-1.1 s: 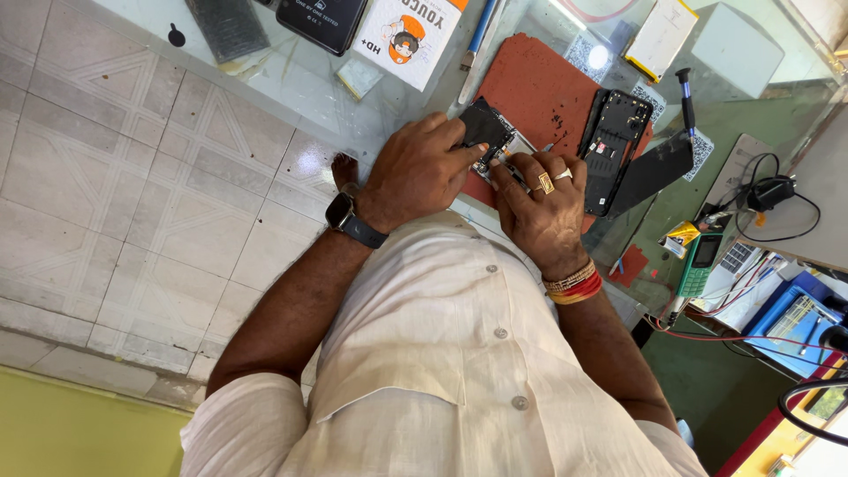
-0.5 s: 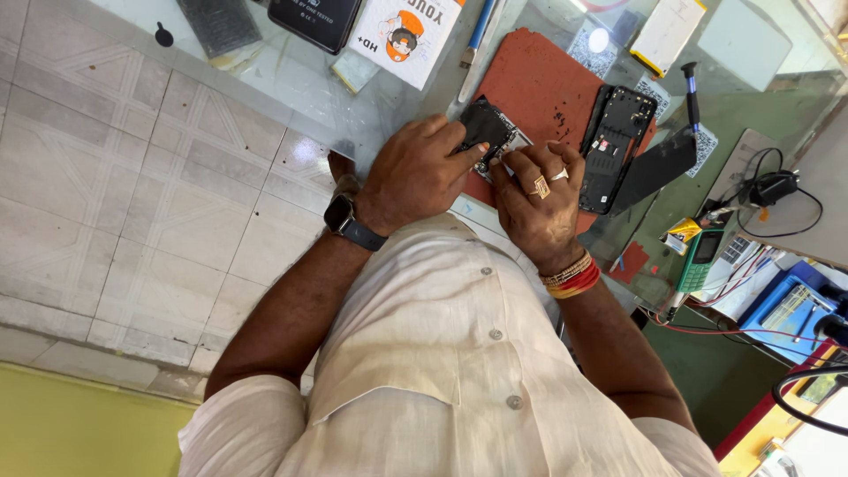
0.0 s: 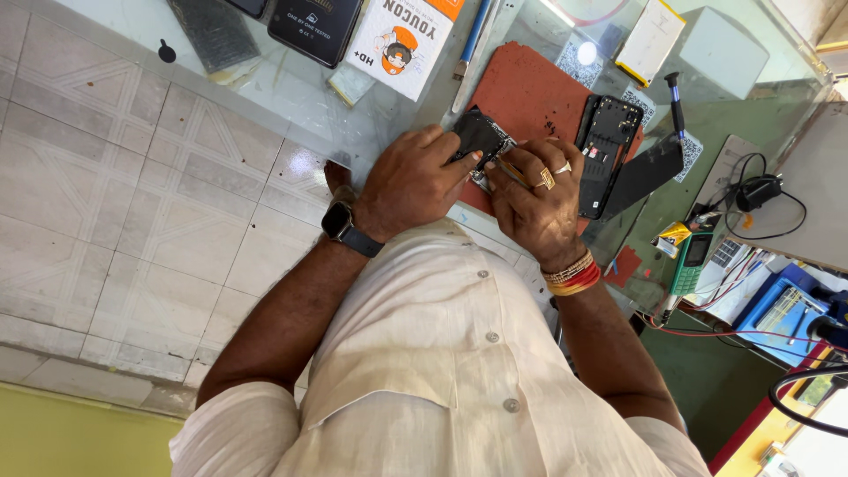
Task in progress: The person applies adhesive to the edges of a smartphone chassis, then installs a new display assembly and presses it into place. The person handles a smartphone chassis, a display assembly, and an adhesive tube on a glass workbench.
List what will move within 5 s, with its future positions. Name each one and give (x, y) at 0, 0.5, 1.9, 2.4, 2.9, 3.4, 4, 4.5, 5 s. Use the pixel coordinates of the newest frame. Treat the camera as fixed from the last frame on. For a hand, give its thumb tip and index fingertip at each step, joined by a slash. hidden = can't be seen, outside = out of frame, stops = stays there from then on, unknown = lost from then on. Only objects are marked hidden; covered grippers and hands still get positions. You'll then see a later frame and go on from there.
left hand: (470, 170)/(476, 157) (471, 175)/(477, 163) (501, 186)/(510, 178) (500, 190)/(507, 185) (503, 189)/(515, 178) (504, 187)/(519, 178) (499, 184)/(525, 166) (496, 179)/(524, 161) (477, 202)/(482, 187)
right hand: (494, 180)/(489, 168) (534, 192)/(527, 176) (546, 208)/(527, 191) (556, 216)/(547, 205) (533, 224)/(530, 213) (534, 221)/(529, 210) (518, 223)/(514, 197) (512, 223)/(508, 190) (506, 232)/(502, 183)

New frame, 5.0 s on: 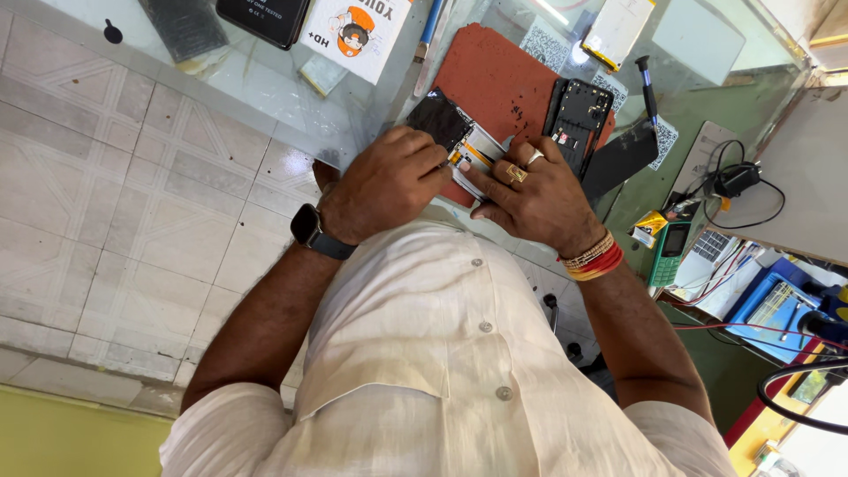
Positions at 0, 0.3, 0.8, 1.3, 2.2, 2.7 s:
left hand: (437, 188)/(443, 172) (441, 190)/(448, 174) (449, 192)/(451, 175) (451, 192)/(450, 178) (452, 192)/(452, 176) (481, 224)/(491, 193)
right hand: (471, 219)/(465, 168) (466, 220)/(462, 162) (466, 221)/(463, 161) (465, 217)/(463, 163) (514, 203)/(501, 187) (523, 212)/(514, 196)

